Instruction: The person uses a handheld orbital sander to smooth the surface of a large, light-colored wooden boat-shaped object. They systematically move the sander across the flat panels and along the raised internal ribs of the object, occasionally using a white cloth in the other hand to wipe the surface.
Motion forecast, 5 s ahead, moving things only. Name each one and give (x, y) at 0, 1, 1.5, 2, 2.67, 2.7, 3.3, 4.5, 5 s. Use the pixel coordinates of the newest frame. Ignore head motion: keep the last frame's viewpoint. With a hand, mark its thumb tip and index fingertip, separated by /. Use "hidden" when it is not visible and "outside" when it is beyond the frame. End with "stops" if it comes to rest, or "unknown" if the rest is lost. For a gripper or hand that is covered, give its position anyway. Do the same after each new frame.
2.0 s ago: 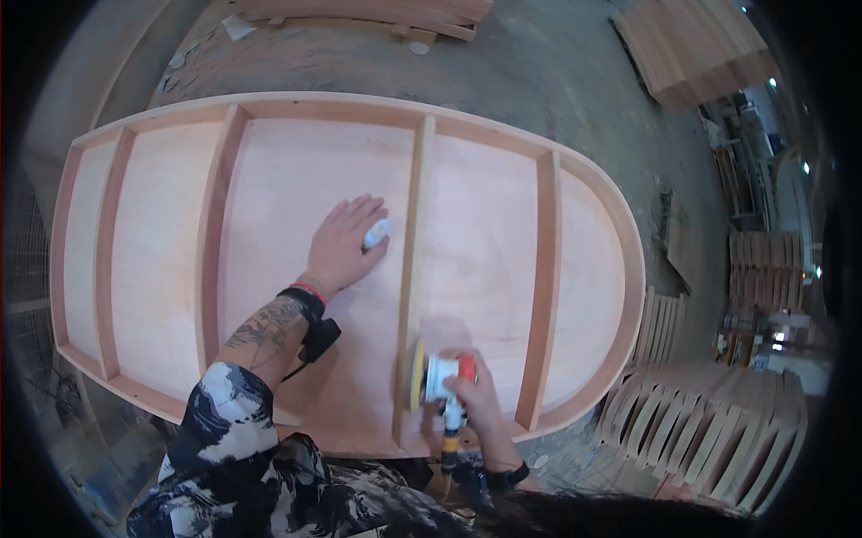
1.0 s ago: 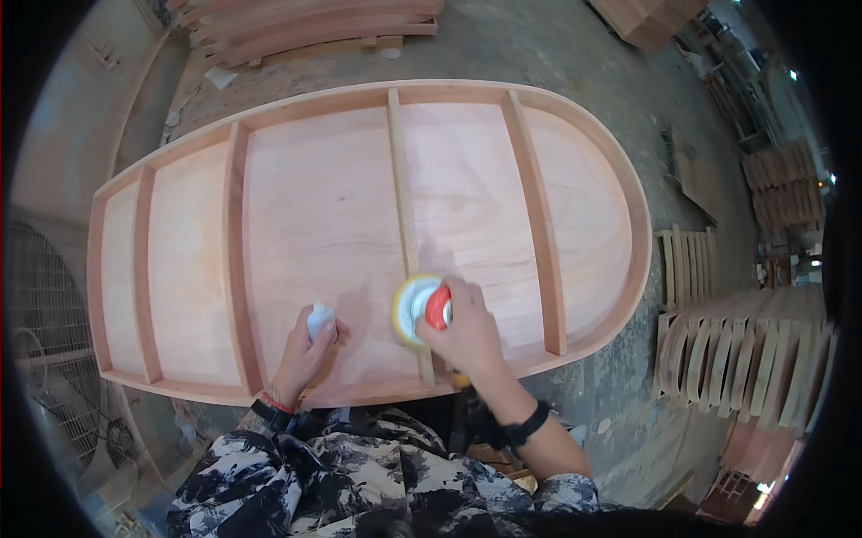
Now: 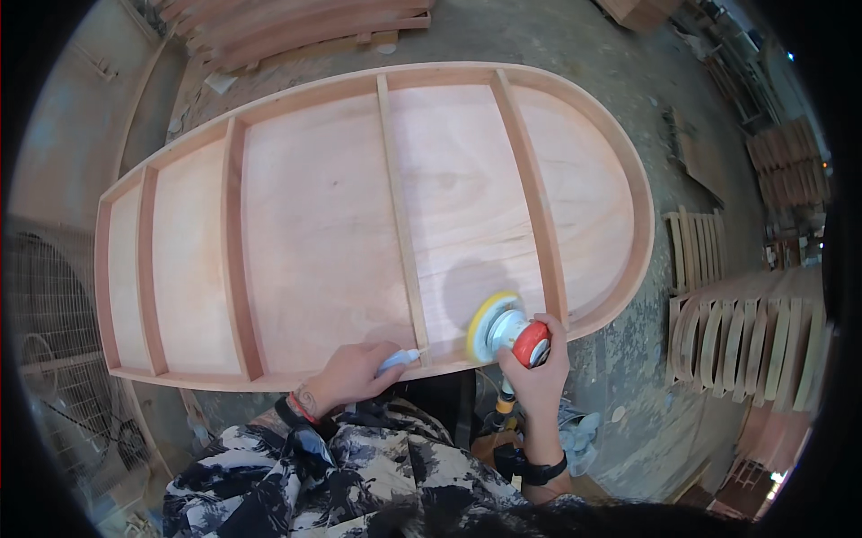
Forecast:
orbital sander with red top and yellow pad: (508, 334) (505, 335) (506, 333) (509, 331) (504, 326) (504, 326) (472, 322) (467, 327) (398, 256)
small white glue bottle: (399, 359) (403, 365) (403, 366) (403, 355) (406, 365) (406, 365) (376, 345) (357, 337) (335, 331)
left hand: (402, 369)/(398, 354) (402, 377)/(394, 367) (402, 377)/(395, 367) (403, 369)/(395, 361) (404, 378)/(401, 367) (405, 378)/(401, 367) (379, 352)/(379, 342) (358, 348)/(355, 331) (340, 338)/(337, 324)
right hand: (503, 352)/(537, 320) (502, 357)/(533, 321) (501, 357)/(533, 320) (503, 354)/(536, 318) (500, 350)/(533, 312) (500, 350)/(533, 312) (471, 344)/(494, 300) (475, 328)/(475, 309) (396, 266)/(405, 230)

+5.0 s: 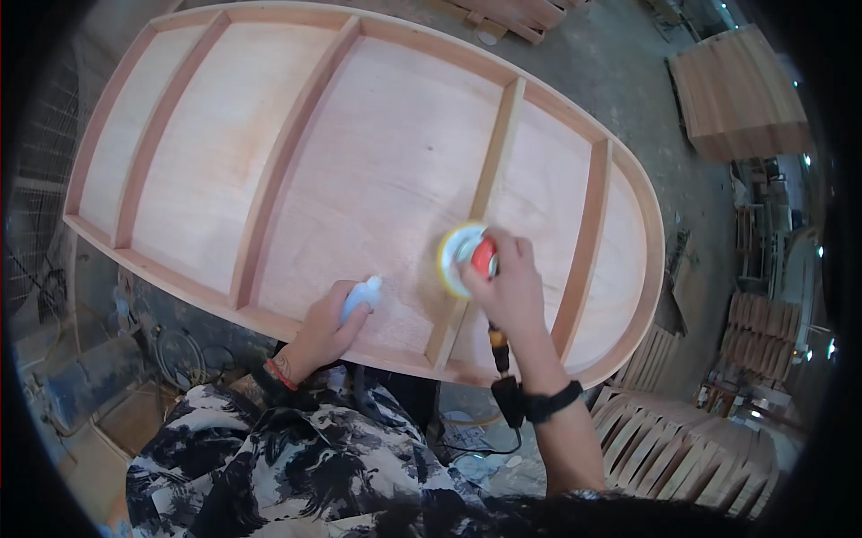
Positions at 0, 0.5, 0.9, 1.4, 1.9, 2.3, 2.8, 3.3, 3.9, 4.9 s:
orbital sander with red top and yellow pad: (469, 258) (455, 341) (489, 296) (469, 313) (470, 324) (558, 331) (626, 345) (594, 325) (567, 346) (584, 313)
small white glue bottle: (361, 297) (363, 305) (364, 307) (363, 304) (346, 284) (366, 289) (411, 326) (502, 354) (512, 291) (515, 293)
left hand: (365, 308)/(364, 289) (366, 313)/(364, 296) (364, 314)/(361, 300) (362, 310)/(357, 295) (343, 289)/(342, 269) (361, 297)/(363, 275) (404, 340)/(400, 318) (485, 356)/(496, 337) (508, 302)/(504, 285) (521, 522)/(513, 510)
right hand: (464, 268)/(486, 238) (450, 349)/(477, 319) (502, 296)/(503, 281) (472, 316)/(492, 292) (461, 337)/(486, 307) (555, 347)/(574, 319) (642, 352)/(632, 326) (589, 340)/(604, 311) (566, 358)/(582, 329) (589, 319)/(606, 295)

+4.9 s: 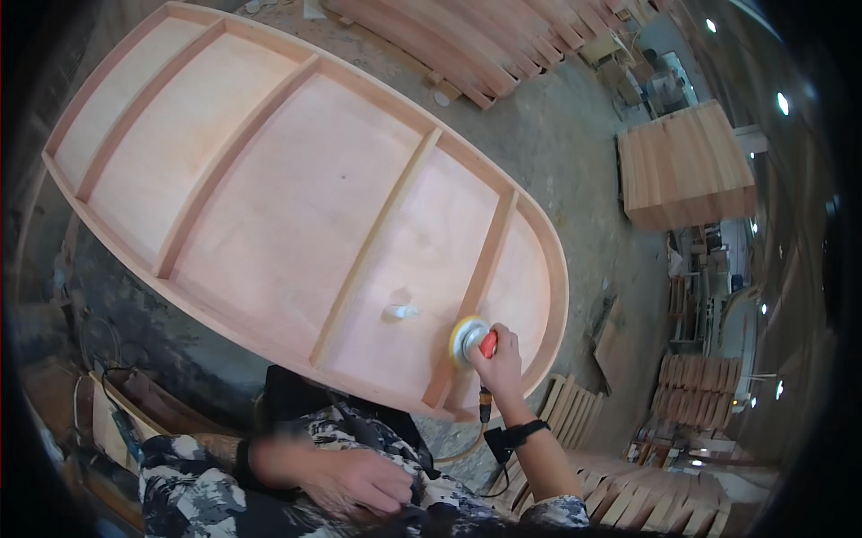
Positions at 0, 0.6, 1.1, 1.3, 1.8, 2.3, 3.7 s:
orbital sander with red top and yellow pad: (473, 343) (523, 218) (509, 212) (499, 234) (475, 321) (445, 384) (489, 275)
small white glue bottle: (400, 312) (400, 312) (400, 312) (400, 312) (398, 308) (408, 300) (403, 274)
left hand: (382, 521)/(374, 507) (438, 510)/(443, 485) outside/(379, 537) (332, 470)/(329, 469) (395, 314)/(391, 291) (406, 309)/(400, 302) (397, 280)/(393, 275)
right hand: (477, 349)/(496, 327) (525, 211)/(535, 203) (506, 207)/(516, 194) (499, 231)/(513, 212) (475, 324)/(493, 305) (441, 394)/(463, 371) (489, 277)/(506, 258)

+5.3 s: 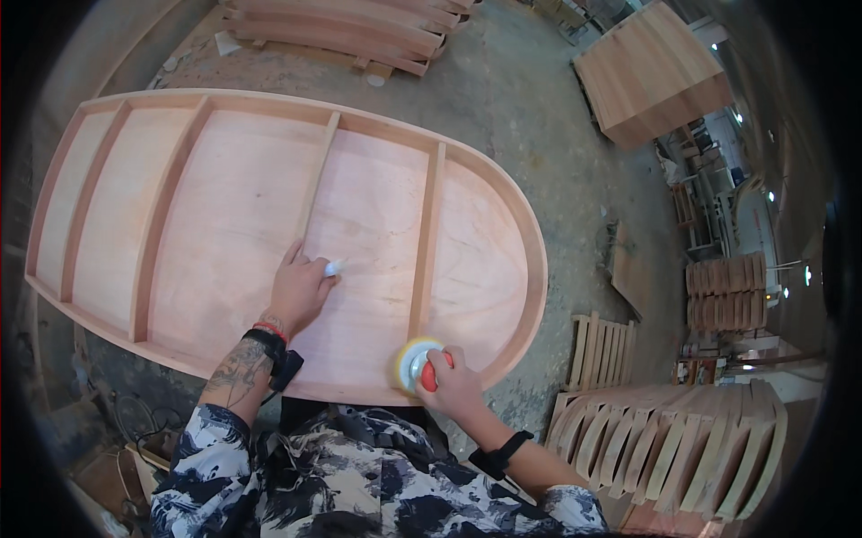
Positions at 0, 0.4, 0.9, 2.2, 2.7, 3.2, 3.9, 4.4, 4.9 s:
orbital sander with red top and yellow pad: (422, 367) (425, 314) (431, 209) (436, 228) (432, 325) (418, 363) (427, 292) (428, 354) (409, 348)
right hand: (418, 381)/(429, 353) (420, 327)/(429, 300) (431, 211)/(442, 188) (431, 226)/(444, 206) (432, 331)/(447, 308) (416, 374)/(430, 349) (427, 291)/(446, 267) (431, 370)/(441, 334) (397, 374)/(394, 340)

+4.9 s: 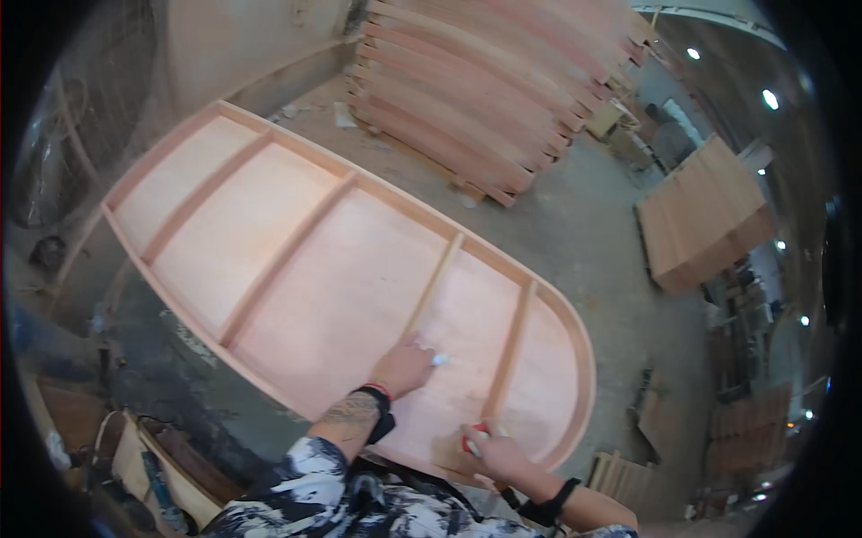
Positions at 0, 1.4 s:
orbital sander with red top and yellow pad: (478, 438) (512, 338)
right hand: (462, 457)/(466, 431) (505, 338)/(503, 320)

